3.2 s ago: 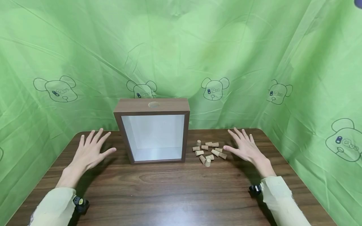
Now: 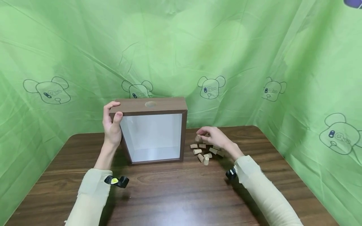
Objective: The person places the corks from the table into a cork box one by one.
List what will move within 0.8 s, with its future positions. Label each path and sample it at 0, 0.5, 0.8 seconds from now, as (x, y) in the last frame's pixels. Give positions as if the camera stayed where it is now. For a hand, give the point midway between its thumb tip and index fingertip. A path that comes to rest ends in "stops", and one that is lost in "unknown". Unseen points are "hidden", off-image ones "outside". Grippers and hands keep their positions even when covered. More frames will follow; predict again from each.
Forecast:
tan cork: (198, 138) (202, 125) (203, 115)
right hand: (198, 136) (203, 123) (205, 113)

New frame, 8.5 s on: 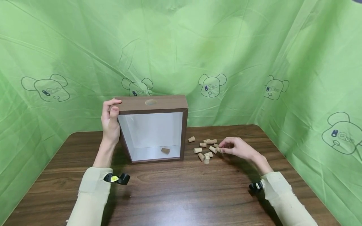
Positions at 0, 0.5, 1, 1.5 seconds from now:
tan cork: (219, 150) (215, 136) (210, 117) (204, 107)
right hand: (220, 150) (217, 138) (214, 119) (206, 108)

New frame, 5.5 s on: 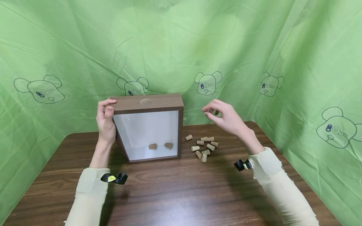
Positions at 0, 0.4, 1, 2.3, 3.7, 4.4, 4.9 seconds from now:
tan cork: (214, 144) (214, 144) (214, 144) (215, 144) (213, 135) (213, 125) (210, 118)
right hand: (204, 113) (208, 120) (213, 133) (215, 144) (215, 137) (216, 126) (214, 119)

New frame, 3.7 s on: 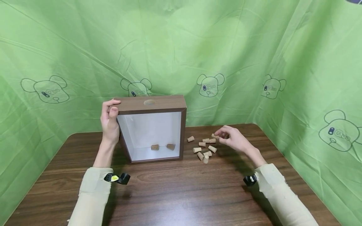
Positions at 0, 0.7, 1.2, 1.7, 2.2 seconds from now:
tan cork: (215, 136) (216, 126) (213, 119) (207, 111) (201, 104)
right hand: (217, 138) (218, 128) (216, 121) (211, 113) (204, 105)

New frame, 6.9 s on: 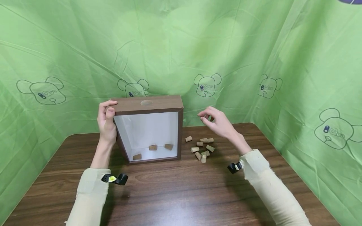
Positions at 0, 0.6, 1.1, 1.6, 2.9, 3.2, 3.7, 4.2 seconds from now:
tan cork: (210, 140) (210, 140) (210, 140) (210, 140) (210, 139) (211, 134) (210, 128) (206, 122)
right hand: (200, 118) (204, 128) (206, 134) (208, 136) (210, 139) (211, 136) (211, 129) (207, 123)

